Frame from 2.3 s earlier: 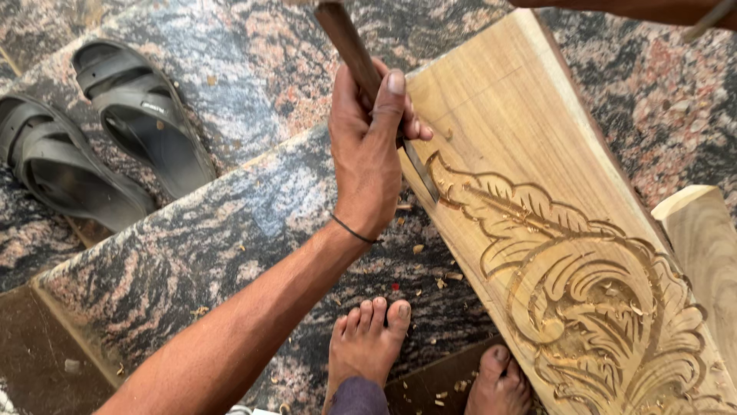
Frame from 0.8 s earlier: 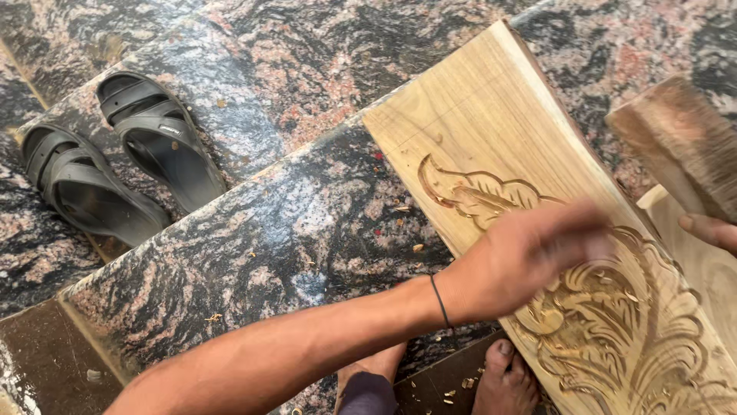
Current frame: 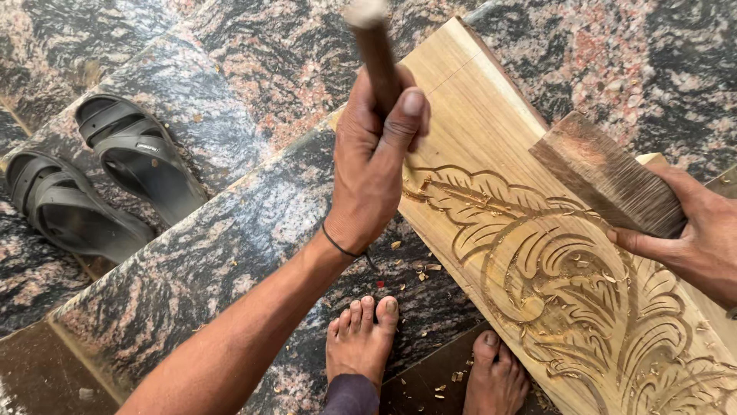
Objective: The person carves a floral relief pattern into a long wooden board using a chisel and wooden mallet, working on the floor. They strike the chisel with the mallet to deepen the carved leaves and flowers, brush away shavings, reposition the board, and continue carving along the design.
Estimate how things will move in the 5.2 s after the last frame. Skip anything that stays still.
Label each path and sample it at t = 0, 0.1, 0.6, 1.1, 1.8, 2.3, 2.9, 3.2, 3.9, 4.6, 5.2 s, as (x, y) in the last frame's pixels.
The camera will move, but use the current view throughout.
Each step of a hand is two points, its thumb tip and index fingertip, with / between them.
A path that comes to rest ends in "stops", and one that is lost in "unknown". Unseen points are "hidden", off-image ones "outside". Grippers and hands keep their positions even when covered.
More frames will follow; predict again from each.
wooden-handled chisel: (386, 98) (381, 119) (396, 116) (406, 103) (398, 106) (391, 105) (411, 93) (561, 137) (592, 223) (599, 226) (590, 235)
wooden block mallet: (610, 179) (601, 181) (598, 169) hidden hidden hidden (708, 134) (673, 306) (647, 367) (665, 300) (679, 246)
left hand: (411, 105)/(418, 98) (395, 108)/(402, 105) (418, 123)/(419, 124) (426, 104)/(430, 111) (412, 89)/(417, 96) (406, 91)/(412, 99) (410, 30)/(423, 58) (578, 145)/(595, 141) (635, 250)/(597, 245) (639, 260)/(612, 241) (619, 264)/(609, 241)
right hand: (602, 239)/(631, 180) (572, 243)/(592, 217) (500, 340)/(503, 348) (503, 336)/(499, 349) (498, 348)/(507, 345) (501, 342)/(505, 344) (489, 332)/(496, 336) (479, 327)/(485, 334) (453, 340)/(467, 349) (461, 341)/(474, 350) (462, 341)/(471, 347)

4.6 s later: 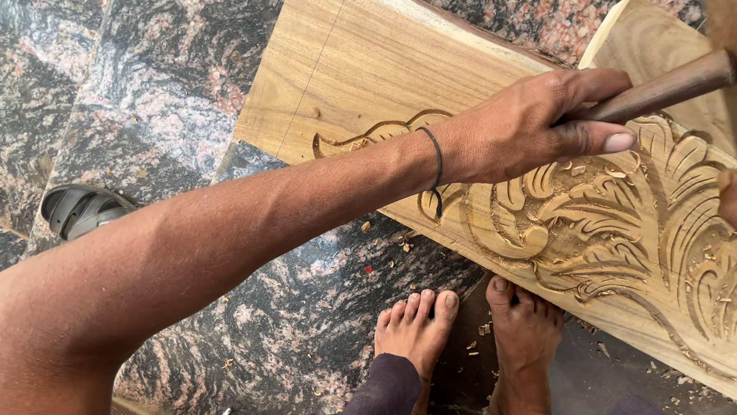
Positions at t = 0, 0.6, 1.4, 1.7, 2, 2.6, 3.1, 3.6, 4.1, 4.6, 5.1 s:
wooden-handled chisel: (587, 118) (591, 126) (580, 184) (551, 202) (557, 206) (547, 201) (529, 196) (572, 185) (553, 221) (554, 201) (554, 197)
wooden block mallet: (720, 157) (723, 86) (715, 230) (694, 260) (692, 317) (692, 307) (703, 282) (693, 282) (703, 266) (700, 229) (698, 248)
left hand: (643, 143)/(612, 127) (633, 148)/(619, 122) (624, 203)/(595, 194) (629, 238)/(613, 209) (616, 234)/(605, 210) (610, 230)/(599, 206) (597, 227)/(586, 202) (652, 217)/(635, 200) (618, 262)/(605, 237) (622, 229)/(611, 208) (620, 224)/(603, 201)
right hand: (499, 279)/(516, 284) (501, 278)/(516, 279) (502, 273)/(517, 277) (501, 273)/(515, 275) (501, 278)/(512, 271) (502, 276)/(514, 272) (508, 274)/(519, 271) (510, 277)/(520, 272) (503, 280)/(513, 269) (507, 275)/(518, 270) (510, 272)/(523, 268)

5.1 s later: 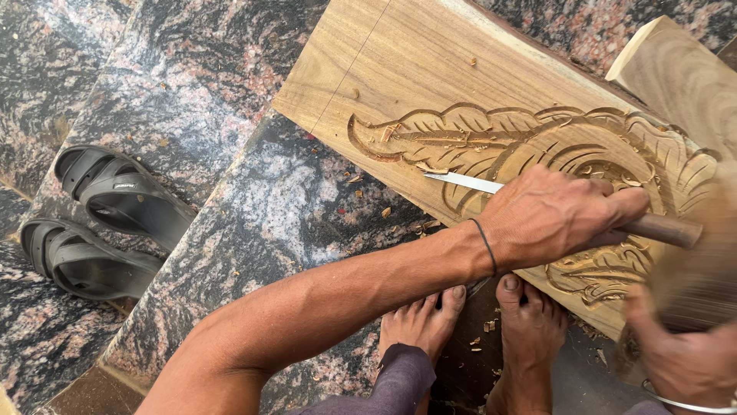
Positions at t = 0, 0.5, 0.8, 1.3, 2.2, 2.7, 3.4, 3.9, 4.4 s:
wooden-handled chisel: (564, 205) (562, 182) (550, 181) (560, 178) (577, 172) (573, 175) (564, 151) (556, 162) (572, 189)
wooden block mallet: (691, 271) (689, 239) (693, 224) (676, 225) (687, 287) (686, 284) (709, 206) (695, 225) (699, 264)
left hand: (626, 235)/(611, 212) (621, 196)/(617, 179) (608, 191)/(602, 178) unknown

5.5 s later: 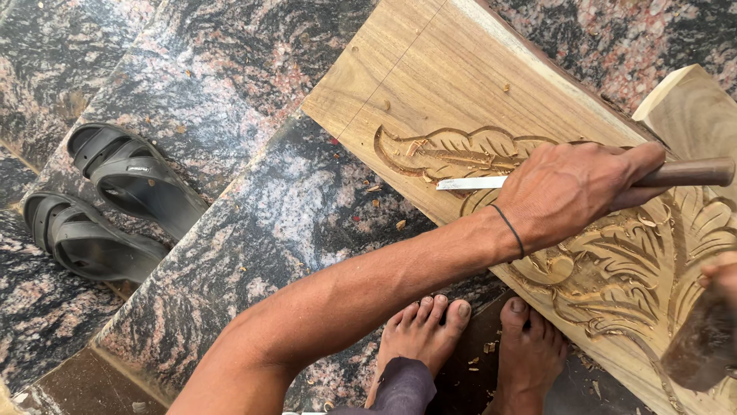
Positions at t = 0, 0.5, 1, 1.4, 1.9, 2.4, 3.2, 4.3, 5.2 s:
wooden-handled chisel: (587, 179) (576, 198) (557, 206) (569, 225) (577, 211) (579, 197) (538, 228) (542, 224) hidden
wooden block mallet: (705, 340) (707, 325) (705, 269) (695, 291) (685, 341) (700, 319) (695, 291) (691, 320) (693, 279)
left hand: (659, 196)/(632, 172) (649, 221)/(630, 198) (619, 241)/(607, 212) (631, 265)/(613, 234) (645, 253)/(624, 220) (654, 224)/(630, 197) (603, 274)/(592, 244) (598, 267)/(589, 239) outside
right hand: (517, 304)/(527, 305) (518, 307)/(528, 305) (515, 307)/(522, 307) (516, 304)/(527, 300) (514, 303)/(524, 302) (515, 307)/(527, 308) (676, 322)/(649, 324) (622, 358)/(649, 333) (622, 306)/(726, 289)

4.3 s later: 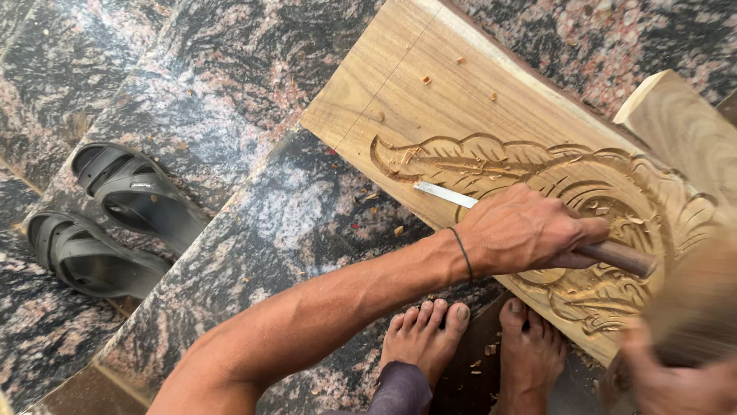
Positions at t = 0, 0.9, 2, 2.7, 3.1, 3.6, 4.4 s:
wooden-handled chisel: (536, 226) hidden (488, 81) (476, 90) (475, 93) (509, 175) (458, 132)
wooden block mallet: (689, 317) (685, 275) (662, 267) (664, 267) (666, 268) (668, 269) (644, 254)
left hand: (592, 266)/(582, 239) outside/(504, 1) (530, 68)/(521, 77) (528, 71)/(490, 123) (519, 78)/(490, 123) (573, 173)/(561, 181) (506, 113)/(470, 153)
right hand: (624, 358)/(649, 332) (619, 304)/(718, 283) (611, 295)/(680, 256) (612, 294)/(680, 257) (614, 295)/(681, 260) (617, 297)/(680, 265) (603, 296)/(674, 262)

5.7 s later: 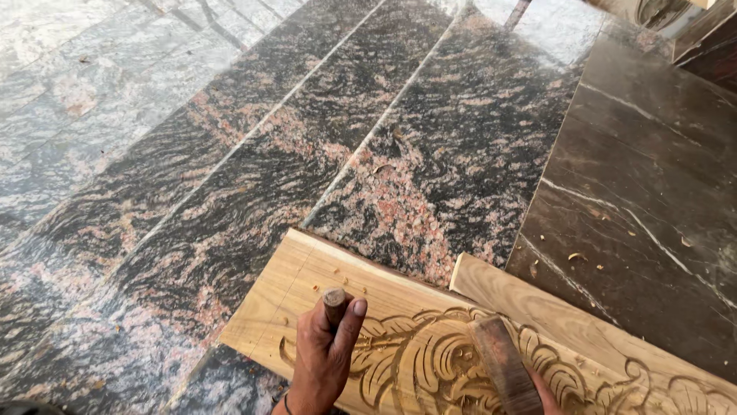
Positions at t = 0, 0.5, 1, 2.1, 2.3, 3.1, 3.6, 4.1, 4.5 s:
wooden-handled chisel: (334, 319) (342, 297) (378, 289) (434, 291) (430, 289) (409, 290) (401, 286) (398, 288) (395, 290)
wooden block mallet: (507, 367) (518, 380) (520, 381) (560, 261) (536, 251) (494, 227) (514, 225) (526, 220) (470, 223)
left hand: (360, 301)/(355, 319) (360, 288)/(357, 286) (399, 279)/(401, 293) (469, 284)/(449, 306) (461, 276)/(439, 297) (443, 261)/(434, 281) (431, 252)/(417, 281) (424, 252)/(417, 283) (421, 256)/(410, 284)
right hand: (506, 410)/(528, 358) outside/(540, 363) outside/(540, 366) outside outside outside outside outside outside

